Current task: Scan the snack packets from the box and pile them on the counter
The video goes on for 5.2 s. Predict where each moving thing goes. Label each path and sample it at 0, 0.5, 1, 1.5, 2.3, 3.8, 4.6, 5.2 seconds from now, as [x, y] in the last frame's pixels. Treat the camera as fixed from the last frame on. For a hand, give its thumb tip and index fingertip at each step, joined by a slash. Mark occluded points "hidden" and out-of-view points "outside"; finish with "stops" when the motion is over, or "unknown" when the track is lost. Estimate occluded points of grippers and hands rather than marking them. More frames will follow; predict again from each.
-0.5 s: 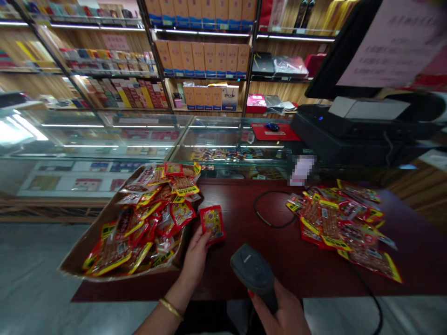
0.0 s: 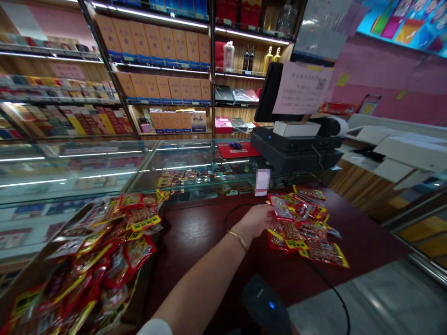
black handheld barcode scanner: [239, 288] [252, 277] [235, 282] [256, 289] [245, 294] [263, 295] [239, 292] [248, 289]
long yellow-edged snack packet: hidden hidden [47, 302] [136, 273] [196, 256] [284, 207] hidden hidden
small red snack packet: hidden hidden hidden hidden hidden hidden [47, 314] [77, 256]
left hand: [278, 210]/[278, 210] [139, 277]/[153, 264] [60, 310]/[75, 296] [79, 281]/[92, 275] [188, 278]/[191, 262] [275, 208]/[273, 204] [82, 309]/[77, 303] [80, 284]/[91, 265]

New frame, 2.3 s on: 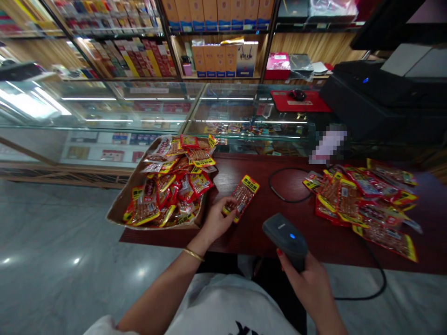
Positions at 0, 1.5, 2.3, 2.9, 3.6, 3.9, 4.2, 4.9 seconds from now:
black handheld barcode scanner: [286, 237] [304, 243] [277, 234] [289, 235] [287, 236] [283, 237] [280, 237] [283, 234]
long yellow-edged snack packet: [242, 197] [363, 176] hidden hidden hidden hidden hidden hidden
small red snack packet: hidden hidden [157, 201] [188, 163] [252, 210] [235, 191] stops
left hand: [235, 210]/[237, 200] [350, 174]/[345, 170] [165, 205]/[161, 201] [171, 190]/[173, 179] [241, 214]/[247, 198] [238, 196]/[237, 190] stops
right hand: [280, 251]/[280, 247] [304, 260]/[297, 253] [272, 250]/[272, 243] [283, 248]/[284, 251] [284, 251]/[281, 246] [280, 252]/[278, 248] [277, 250]/[275, 246] [281, 249]/[276, 243]

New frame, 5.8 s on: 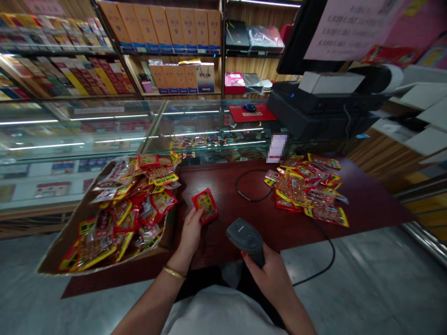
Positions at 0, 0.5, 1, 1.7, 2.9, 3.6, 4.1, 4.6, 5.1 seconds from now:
black handheld barcode scanner: [246, 238] [282, 242] [273, 239] [251, 238] [250, 242] [247, 243] [262, 243] [271, 243] [268, 243]
small red snack packet: [205, 206] [274, 183] [312, 178] [312, 178] [312, 178] [312, 178] [312, 178] [312, 178] hidden
long yellow-edged snack packet: hidden hidden hidden [105, 222] [213, 211] [213, 210] [249, 190] [269, 173] [298, 181]
left hand: [205, 208]/[206, 204] [280, 185]/[282, 182] [228, 208]/[235, 205] [113, 220]/[119, 222] [203, 214]/[201, 208] [201, 214]/[202, 210] [248, 186]/[243, 184] [253, 169]/[258, 166] [242, 196]/[246, 185]
right hand: [248, 254]/[244, 246] [279, 256]/[276, 249] [267, 254]/[269, 257] [246, 256]/[252, 256] [248, 258]/[247, 250] [245, 259]/[244, 251] [263, 259]/[258, 249] [273, 259]/[268, 249] [267, 258]/[266, 255]

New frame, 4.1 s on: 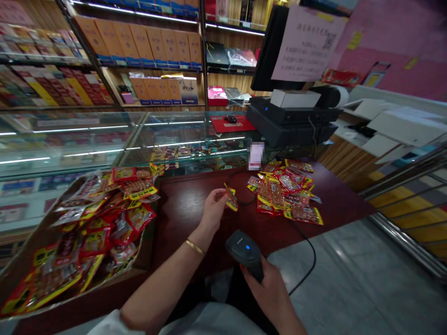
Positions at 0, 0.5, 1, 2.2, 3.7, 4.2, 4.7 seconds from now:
black handheld barcode scanner: [244, 250] [253, 249] [251, 249] [246, 244] [234, 250] stops
long yellow-edged snack packet: [230, 198] [246, 181] [273, 186] stops
small red snack packet: [94, 242] [94, 242] [94, 242] [182, 235] [186, 217] [180, 216] [181, 216]
left hand: [229, 195]/[226, 192] [232, 177]/[237, 174] [221, 204]/[225, 194] [189, 239]/[189, 225] [188, 225]/[189, 217] [183, 222]/[183, 216] [183, 224]/[184, 218]
right hand: [245, 266]/[241, 257] [255, 265]/[251, 256] [250, 265]/[250, 262] [241, 261]/[245, 265] [231, 267]/[233, 264] [232, 267]/[235, 272] [232, 270]/[238, 277]

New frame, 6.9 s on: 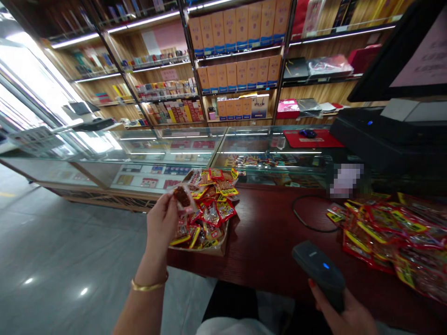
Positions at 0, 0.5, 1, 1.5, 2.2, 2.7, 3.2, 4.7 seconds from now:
black handheld barcode scanner: [319, 268] [332, 284] [334, 274] [322, 278] [324, 284] [335, 291] [372, 294] [314, 257]
small clear packet of brown snack: [183, 198] [279, 228] [283, 214] [281, 216] [281, 218] [288, 217] [392, 210] hidden
left hand: [178, 199]/[181, 197] [284, 233]/[285, 225] [280, 218]/[287, 214] [283, 224]/[285, 214] [279, 219]/[287, 217] [288, 226]/[289, 208] [400, 218]/[406, 209] [185, 213]/[188, 206]
right hand: [315, 286]/[313, 283] [323, 299]/[326, 308] [324, 288]/[327, 299] [317, 291]/[320, 300] [319, 296]/[321, 305] [333, 304]/[329, 306] [370, 311]/[362, 310] [307, 273]/[307, 271]

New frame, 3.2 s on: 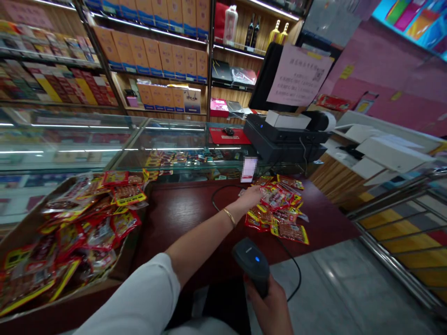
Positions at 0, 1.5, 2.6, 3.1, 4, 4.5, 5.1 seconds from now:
black handheld barcode scanner: [252, 261] [218, 248] [214, 254] [215, 247] [211, 251] [243, 253] [207, 255]
small red snack packet: hidden [40, 253] [175, 225] [172, 219] [175, 219] [254, 195] [246, 200]
left hand: [269, 197]/[271, 191] [26, 260]/[42, 245] [177, 225]/[179, 221] [172, 226]/[175, 218] [170, 225]/[176, 218] [252, 194]/[254, 195] [90, 259]/[103, 251]
right hand: [248, 276]/[248, 275] [209, 267]/[214, 263] [209, 267]/[210, 261] [209, 263]/[212, 261] [206, 266]/[208, 263] [236, 267]/[237, 264] [203, 273]/[207, 276]

